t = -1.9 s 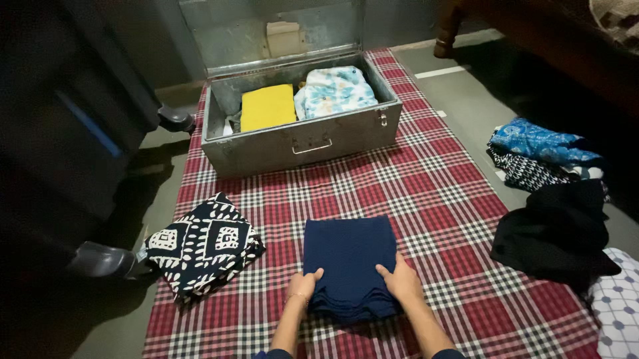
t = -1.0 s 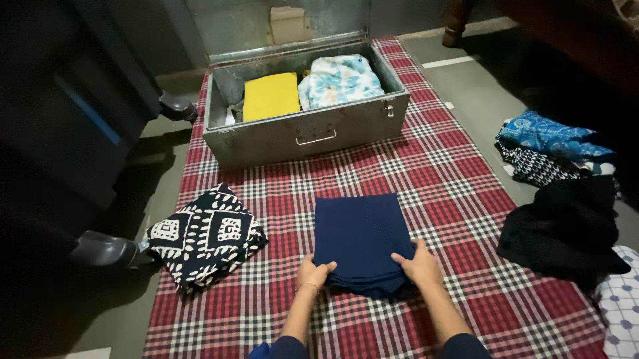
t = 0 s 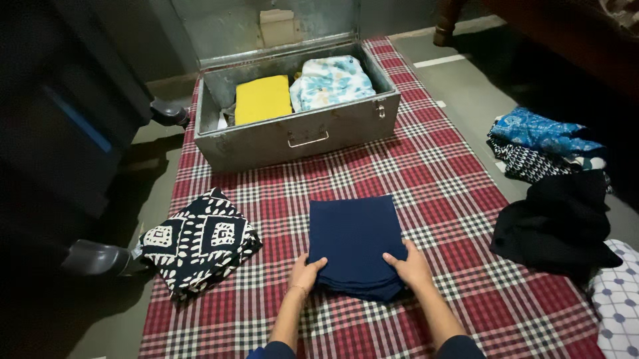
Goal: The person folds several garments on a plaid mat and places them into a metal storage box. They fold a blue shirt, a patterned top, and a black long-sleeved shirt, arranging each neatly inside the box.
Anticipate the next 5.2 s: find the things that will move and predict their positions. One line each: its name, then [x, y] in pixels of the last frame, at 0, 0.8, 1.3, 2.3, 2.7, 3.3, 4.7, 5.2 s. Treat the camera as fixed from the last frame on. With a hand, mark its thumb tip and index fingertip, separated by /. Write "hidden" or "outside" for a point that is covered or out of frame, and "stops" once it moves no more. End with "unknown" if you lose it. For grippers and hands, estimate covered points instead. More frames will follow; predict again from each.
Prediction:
folded navy blue shirt: [355, 246] [352, 251] [329, 220] [286, 33] [255, 47] [250, 75] [248, 91] [251, 95]
left hand: [325, 259]/[317, 254] [323, 260]/[310, 245] [308, 230]/[297, 214] [249, 29]/[232, 13] [223, 33]/[208, 19] [222, 69]/[206, 56] [227, 104]/[221, 83] [230, 108]/[224, 87]
right hand: [383, 255]/[400, 239] [381, 260]/[382, 229] [361, 234]/[351, 197] [325, 23]/outside [286, 34]/outside [284, 67]/[257, 33] [274, 108]/[259, 73] [277, 107]/[264, 74]

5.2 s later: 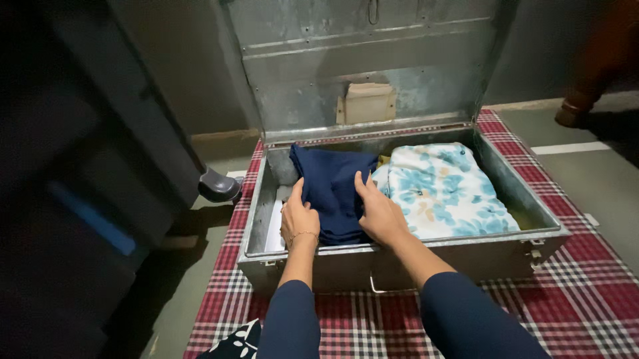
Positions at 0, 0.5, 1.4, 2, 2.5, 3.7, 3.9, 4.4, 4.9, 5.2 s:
folded navy blue shirt: [333, 192] [335, 195] [334, 196] [323, 204] stops
left hand: [304, 207]/[300, 179] [311, 205]/[290, 181] [322, 203]/[314, 177] [340, 209]/[335, 185] [343, 211]/[337, 191] [305, 260]/[312, 212] [275, 286]/[278, 226] outside/[202, 330] outside outside
right hand: [368, 215]/[356, 170] [371, 216]/[360, 172] [372, 207]/[373, 177] [342, 207]/[342, 184] [342, 209]/[344, 188] [327, 255]/[319, 206] [286, 294]/[272, 223] outside/[183, 316] outside/[228, 350] outside/[252, 346]

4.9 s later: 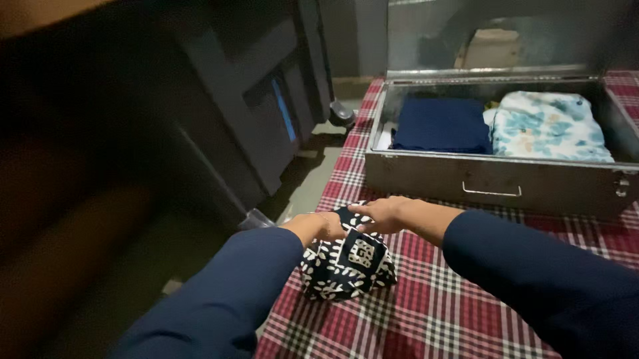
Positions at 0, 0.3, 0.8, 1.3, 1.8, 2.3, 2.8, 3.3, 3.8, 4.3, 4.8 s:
black and white patterned top: [346, 255] [346, 255] [339, 253] [342, 254] [342, 254] [338, 254] [338, 254] [335, 247] [356, 210] [420, 151] [505, 116]
left hand: [344, 235]/[332, 232] [344, 240]/[335, 247] [338, 240]/[325, 246] [322, 262]/[313, 250] [318, 242]/[302, 252] [321, 255]/[315, 259] [319, 255]/[303, 254] [319, 240]/[314, 239] [335, 205]/[330, 203] [396, 136]/[387, 125] [471, 108]/[464, 87]
right hand: [359, 231]/[351, 207] [357, 244]/[362, 215] [358, 251]/[376, 233] [355, 239]/[373, 232] [357, 238]/[368, 240] [356, 245]/[361, 243] [356, 247]/[367, 239] [357, 238]/[362, 213] [379, 206]/[382, 174] [460, 151]/[466, 113] [569, 117]/[570, 76]

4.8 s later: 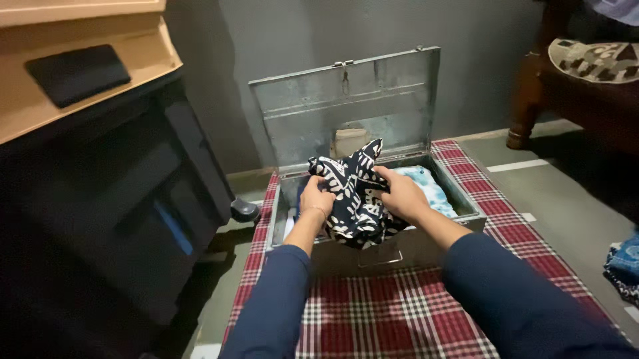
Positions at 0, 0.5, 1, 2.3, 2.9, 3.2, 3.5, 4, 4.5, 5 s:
black and white patterned top: [355, 197] [384, 177] [410, 187] [408, 194] stops
left hand: [331, 196]/[323, 181] [367, 185]/[358, 174] [385, 197]/[379, 185] [399, 194]/[397, 180] [403, 206]/[399, 195] [402, 207]/[398, 196] [404, 203]/[394, 191] [403, 200]/[396, 190] [406, 219]/[399, 211] [393, 207]/[389, 192]
right hand: [384, 195]/[376, 168] [411, 176]/[406, 153] [430, 183]/[438, 167] [405, 195]/[407, 180] [403, 205]/[402, 192] [402, 205]/[402, 193] [404, 203]/[412, 188] [410, 189]/[415, 177] [407, 211]/[397, 197] [401, 214]/[393, 190]

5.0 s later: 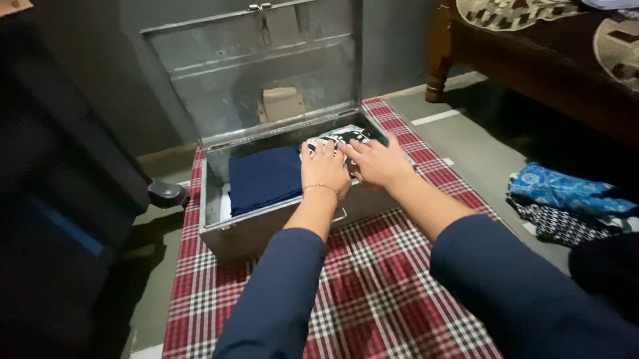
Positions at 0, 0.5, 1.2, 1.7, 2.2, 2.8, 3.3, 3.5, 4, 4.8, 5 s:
left hand: [344, 162]/[337, 147] [320, 199]/[310, 188] [306, 210]/[306, 204] [306, 215]/[306, 207] [305, 217]/[305, 209] [421, 187]/[415, 181] [482, 151]/[472, 147] [477, 162]/[473, 157] [532, 205]/[529, 200] [601, 251]/[588, 245] [598, 261]/[585, 253]
right hand: [353, 169]/[342, 143] [351, 186]/[354, 178] [347, 192]/[353, 188] [347, 197]/[353, 193] [345, 199]/[351, 194] [433, 206]/[428, 183] [531, 166]/[525, 146] [530, 180]/[523, 163] [574, 219]/[557, 209] outside/[627, 252] outside/[618, 259]

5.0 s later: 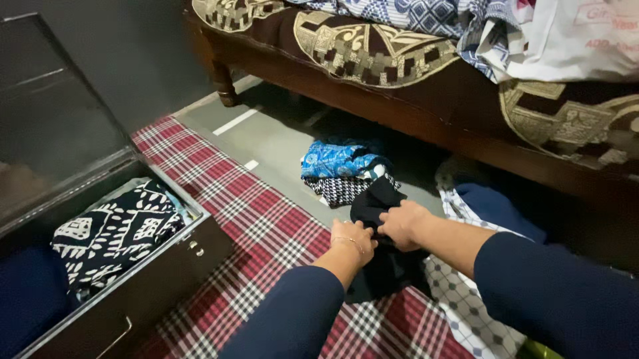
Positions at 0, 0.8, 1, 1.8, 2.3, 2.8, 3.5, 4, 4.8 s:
black long-sleeved shirt: [385, 244] [381, 246] [383, 247] [305, 232] [190, 276] [263, 297] [268, 333] [271, 330] [278, 323]
left hand: [373, 243]/[367, 236] [356, 239]/[348, 232] [354, 237]/[350, 227] [219, 145]/[221, 144] outside [105, 322]/[115, 309] outside/[135, 355] outside/[149, 346] [182, 354]/[144, 301]
right hand: [400, 244]/[384, 236] [409, 242]/[401, 236] [382, 228]/[378, 222] [257, 220]/[277, 139] [225, 237]/[234, 225] [236, 169]/[236, 159] [175, 344]/[153, 339] outside/[143, 351] [174, 305]/[169, 296]

